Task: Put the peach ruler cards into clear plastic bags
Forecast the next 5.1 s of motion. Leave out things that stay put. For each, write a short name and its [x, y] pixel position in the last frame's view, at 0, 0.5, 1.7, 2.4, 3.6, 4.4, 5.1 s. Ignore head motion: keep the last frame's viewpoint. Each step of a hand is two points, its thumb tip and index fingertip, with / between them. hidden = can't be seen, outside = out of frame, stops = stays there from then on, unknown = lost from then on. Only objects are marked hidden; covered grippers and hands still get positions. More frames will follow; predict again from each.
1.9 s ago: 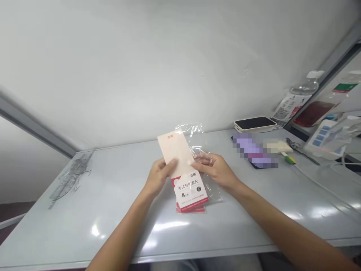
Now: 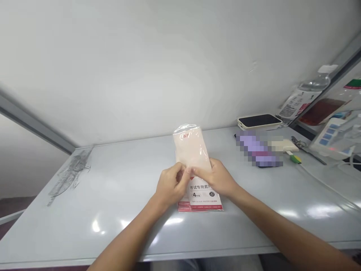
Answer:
peach ruler card with red and white label: [196, 167] [201, 167] [192, 169] [187, 176] [194, 169] [191, 171] [198, 163]
clear plastic bag with white snap: [197, 165] [201, 165] [192, 167] [188, 175] [194, 168] [191, 170] [198, 161]
left hand: [189, 171]/[188, 180] [179, 165]/[184, 175] [187, 167]/[178, 182] [187, 177]/[175, 180] [182, 170]/[184, 168] [182, 169]/[183, 175] [175, 158]/[169, 148]
right hand: [191, 170]/[191, 170] [198, 162]/[194, 167] [194, 165]/[194, 171] [193, 174]/[205, 182] [191, 170]/[191, 177] [189, 174]/[191, 184] [194, 163]/[189, 169]

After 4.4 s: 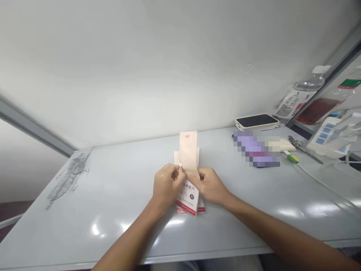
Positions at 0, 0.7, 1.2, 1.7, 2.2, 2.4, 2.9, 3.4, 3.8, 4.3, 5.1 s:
peach ruler card with red and white label: [188, 172] [202, 166] [202, 169] [165, 171] [161, 176] stops
peach ruler card with red and white label: [182, 175] [182, 175] [182, 175] [182, 175] [182, 175] [189, 176] [185, 169] [195, 170] [196, 174] stops
clear plastic bag with white snap: [189, 172] [196, 162] [197, 165] [224, 175] [225, 171] stops
clear plastic bag with white snap: hidden [180, 176] [180, 176] [180, 176] [180, 176] [188, 175] [185, 167] [196, 169] [196, 173] stops
left hand: [181, 170]/[182, 177] [174, 159]/[168, 150] [178, 159]/[179, 160] [155, 157]/[153, 166] [154, 162]/[151, 166] [180, 168]/[169, 173] [177, 166]/[172, 176] [185, 169]/[184, 166] [184, 174]/[186, 179] [184, 172]/[183, 185] [184, 172]/[181, 184]
right hand: [187, 175]/[190, 185] [193, 164]/[187, 170] [195, 161]/[194, 174] [209, 152]/[209, 159] [214, 157]/[223, 153] [210, 157]/[214, 152] [194, 166]/[192, 158] [191, 170]/[189, 177] [193, 176]/[194, 183] stops

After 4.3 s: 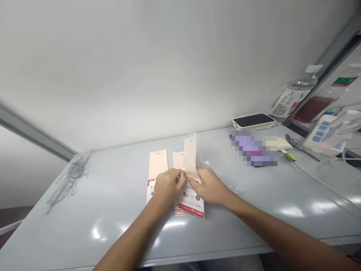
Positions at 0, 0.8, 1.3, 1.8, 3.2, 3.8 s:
peach ruler card with red and white label: [191, 176] [190, 176] [187, 178] [188, 165] [159, 174] [155, 176]
clear plastic bag with white snap: [191, 175] [191, 176] [189, 177] [189, 163] [222, 170] [223, 171]
left hand: [182, 174]/[181, 186] [181, 174]/[179, 186] [181, 175]/[179, 188] [173, 163]/[169, 155] [160, 165]/[156, 170] [175, 170]/[174, 176]
right hand: [191, 178]/[193, 185] [191, 178]/[191, 185] [190, 180]/[188, 188] [188, 168]/[183, 176] [215, 158]/[224, 156] [194, 163]/[201, 171]

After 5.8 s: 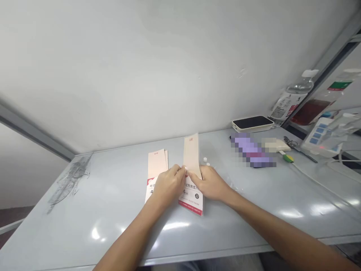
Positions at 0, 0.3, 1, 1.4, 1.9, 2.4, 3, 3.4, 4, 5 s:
peach ruler card with red and white label: [192, 174] [191, 178] [187, 179] [191, 171] [187, 164] [163, 172] [161, 172] [161, 172] [161, 172] [164, 172]
clear plastic bag with white snap: [192, 173] [192, 176] [188, 178] [192, 170] [194, 162] [214, 165] [210, 169] [210, 171] [209, 170] [214, 169]
left hand: [182, 174]/[184, 174] [183, 177]/[182, 185] [180, 171]/[181, 182] [176, 166]/[175, 157] [175, 160]/[176, 169] [152, 167]/[150, 173] [183, 179]/[191, 177] [175, 186]/[175, 188] [175, 182]/[174, 187] [176, 175]/[159, 175]
right hand: [191, 173]/[196, 183] [191, 178]/[199, 187] [186, 177]/[190, 188] [188, 169]/[183, 175] [190, 166]/[190, 173] [209, 162]/[215, 158] [199, 172]/[198, 177] [195, 175]/[192, 178] [195, 173]/[191, 176] [204, 164]/[216, 165]

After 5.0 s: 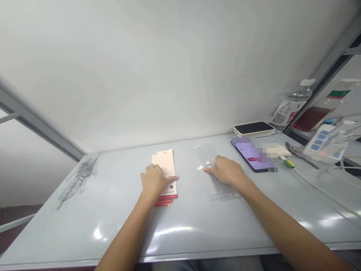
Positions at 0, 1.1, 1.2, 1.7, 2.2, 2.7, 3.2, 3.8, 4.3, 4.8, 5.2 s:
peach ruler card with red and white label: [166, 173] [176, 161] [176, 164] [168, 157] [181, 161] [190, 164] [186, 162] [186, 164] [178, 158] [162, 151] [161, 150]
clear plastic bag with white snap: [215, 172] [206, 164] [204, 165] [204, 163] [202, 174] [199, 173] [202, 170] [202, 173] [202, 170] [200, 170] [199, 168]
left hand: [178, 177]/[162, 176] [170, 159]/[168, 154] [174, 159]/[172, 158] [170, 158]/[169, 160] [180, 166]/[181, 166] [185, 172]/[186, 173] [185, 170]/[186, 171] [183, 171]/[183, 177] [178, 163]/[177, 172] [166, 157]/[167, 165] [164, 158]/[164, 171]
right hand: [205, 167]/[217, 169] [202, 158]/[201, 164] [198, 163]/[203, 170] [198, 163]/[199, 167] [196, 176]/[192, 182] [196, 177]/[190, 177] [192, 173]/[187, 167] [192, 174]/[189, 172] [191, 176]/[189, 175] [191, 174]/[190, 176] [190, 173]/[188, 173]

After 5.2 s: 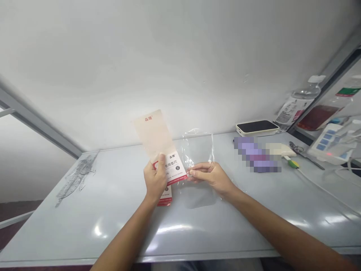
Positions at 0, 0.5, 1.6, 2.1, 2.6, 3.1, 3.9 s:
peach ruler card with red and white label: [161, 148] [162, 149] [180, 178] [182, 179] [183, 183] [188, 182] [183, 175]
clear plastic bag with white snap: [200, 167] [199, 171] [200, 172] [200, 174] [199, 182] [197, 181] [188, 175]
left hand: [165, 157]/[164, 170] [164, 158]/[166, 168] [177, 161]/[181, 163] [181, 165]/[185, 163] [185, 168]/[188, 166] [178, 162]/[186, 169] [169, 159]/[163, 154]
right hand: [191, 173]/[189, 172] [192, 171]/[187, 168] [192, 170]/[188, 161] [193, 167]/[189, 157] [194, 167]/[187, 165] [196, 165]/[193, 167] [190, 174]/[184, 169]

